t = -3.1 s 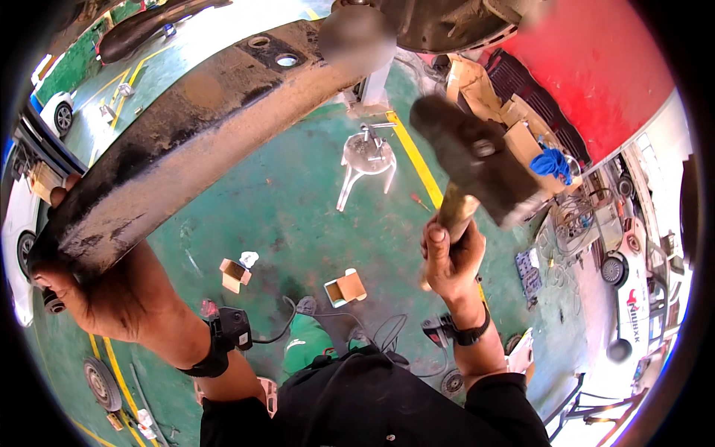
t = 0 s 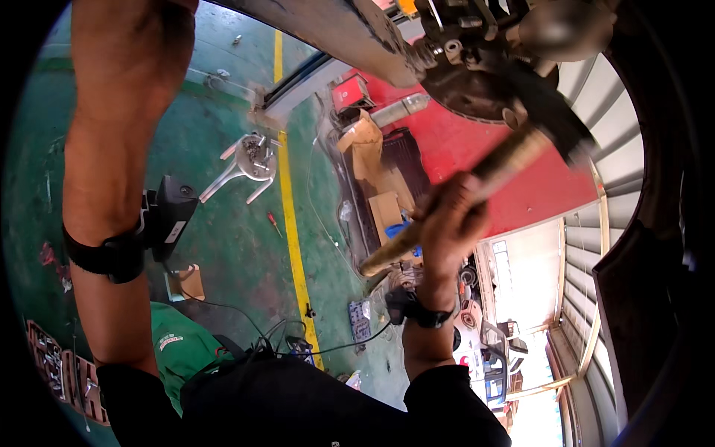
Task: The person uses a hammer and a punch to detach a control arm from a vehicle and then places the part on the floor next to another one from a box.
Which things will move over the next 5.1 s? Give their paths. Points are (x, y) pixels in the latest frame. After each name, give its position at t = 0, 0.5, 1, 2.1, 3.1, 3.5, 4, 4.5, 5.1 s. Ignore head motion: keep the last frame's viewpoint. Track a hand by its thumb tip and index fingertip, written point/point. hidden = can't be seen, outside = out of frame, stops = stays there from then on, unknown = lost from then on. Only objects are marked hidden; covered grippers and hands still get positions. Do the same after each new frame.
wooden-handled hammer: (503, 165) (431, 152) (560, 231) (578, 224) (325, 247) (312, 328) (308, 373) (287, 314) (235, 288)
dusty old control arm with yellow mark: (307, 20) (294, 7) (290, 8) (304, 11) (62, 180) (71, 344) (66, 347) (134, 341) outside
right hand: (470, 170)/(440, 194) (416, 163)/(408, 192) (522, 216)/(504, 200) (568, 228)/(530, 198) (321, 269)/(335, 271) (312, 337)/(323, 342) (308, 379)/(318, 382) (290, 322)/(302, 327) (238, 308)/(248, 301)

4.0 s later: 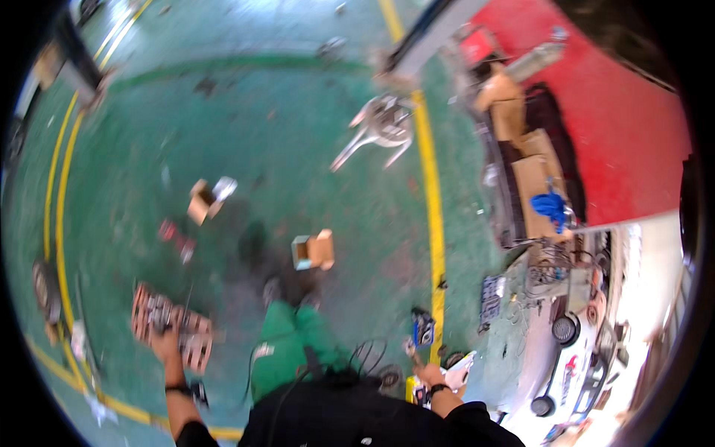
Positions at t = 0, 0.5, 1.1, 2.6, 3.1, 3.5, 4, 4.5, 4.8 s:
wooden-handled hammer: (417, 360) (412, 295) (348, 275) outside outside outside hidden hidden (111, 441)
dusty old control arm with yellow mark: (161, 321) (215, 320) (278, 413) outside outside outside outside outside outside
left hand: (171, 325)/(159, 318) (148, 388)/(139, 369) outside unknown
right hand: (414, 367)/(423, 370) (413, 305)/(425, 310) (349, 296)/(362, 288) outside outside outside unknown

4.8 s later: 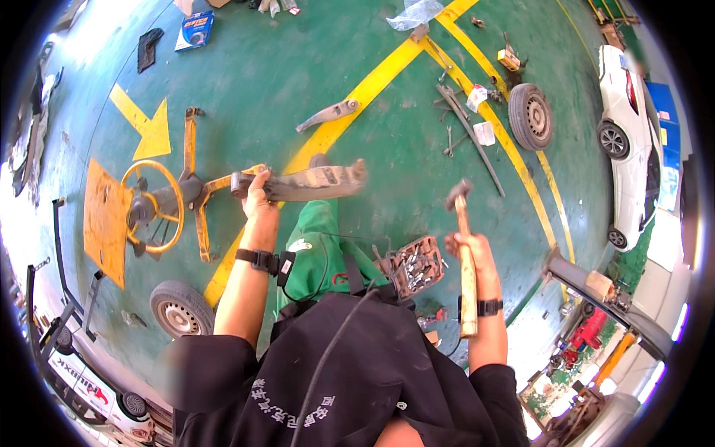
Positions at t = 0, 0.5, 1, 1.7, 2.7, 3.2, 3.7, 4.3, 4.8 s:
wooden-handled hammer: (465, 240) (476, 297) (464, 275) (449, 221) (280, 276) (376, 278) (419, 202) (400, 166) (400, 166)
dusty old control arm with yellow mark: (307, 183) (299, 157) (332, 100) stops
left hand: (265, 173)/(259, 174) (284, 136)/(282, 143) (277, 154)/(278, 158) (346, 75)/(342, 78) (434, 86)/(423, 89) (328, 69)/(324, 75) (215, 175)/(220, 182) (203, 183)/(212, 188) (212, 156)/(220, 158)
right hand: (459, 234)/(453, 237) (471, 270)/(464, 275) (467, 244)/(460, 250) (501, 206)/(496, 205) (325, 299)/(326, 295) (397, 276)/(393, 273) (440, 200)/(434, 201) (409, 251)/(405, 254) (417, 219)/(415, 222)

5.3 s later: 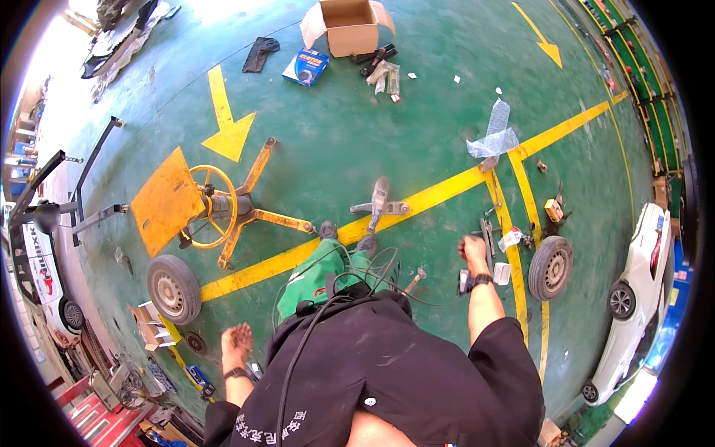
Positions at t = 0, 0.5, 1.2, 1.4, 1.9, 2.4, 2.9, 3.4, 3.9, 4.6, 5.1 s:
dusty old control arm with yellow mark: (379, 202) (379, 202) (379, 202) (379, 202) (379, 202) (379, 207) (386, 182) (383, 170) (392, 158) (392, 149) (391, 144)
glossy black control arm: (379, 60) (379, 60) (379, 60) (379, 60) (379, 60) (376, 62) (360, 90) (359, 112) (376, 120) (390, 129) (390, 130)
left hand: (234, 328)/(240, 326) (219, 241)/(227, 241) (313, 70)/(311, 75) (332, 70)/(325, 73) (362, 75)/(358, 67) (360, 76)/(357, 71) (355, 111)/(350, 107) (344, 100)/(357, 96) (359, 115)/(362, 110) (376, 134)/(376, 126) (375, 135)/(376, 127)
right hand: (463, 238)/(459, 243) (442, 221)/(440, 224) (394, 221)/(390, 223) (383, 199)/(380, 201) (372, 194)/(377, 201) (382, 190)/(388, 198) (387, 167)/(393, 172) (380, 180)/(393, 181) (377, 163)/(380, 172) (375, 146)/(377, 155) (375, 141)/(378, 150)

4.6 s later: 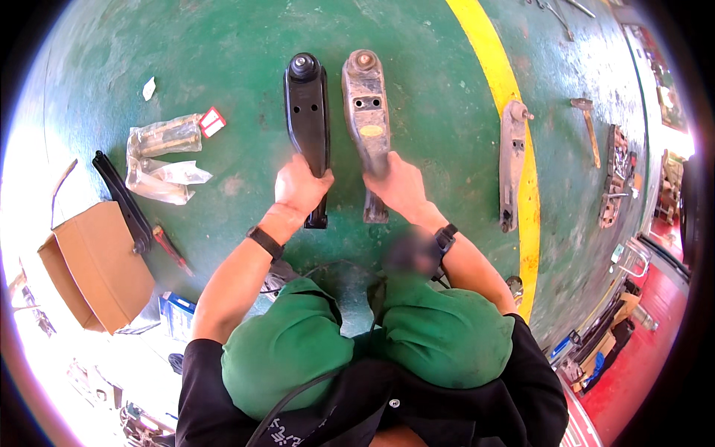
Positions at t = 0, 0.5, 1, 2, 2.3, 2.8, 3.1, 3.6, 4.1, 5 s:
left hand: (329, 172)/(303, 170) (334, 174)/(306, 170) (334, 169)/(306, 170) (333, 166)/(305, 168) (333, 165)/(306, 165) (333, 168)/(306, 168) (331, 166)/(300, 161) (331, 147)/(290, 126) stops
right hand: (368, 175)/(389, 167) (354, 175)/(376, 165) (353, 175)/(377, 170) (353, 174)/(375, 169) (355, 174)/(376, 165) (355, 175)/(376, 168) (366, 145)/(391, 147) (347, 71)/(355, 49) (350, 67)/(359, 52) (349, 203)/(381, 189)

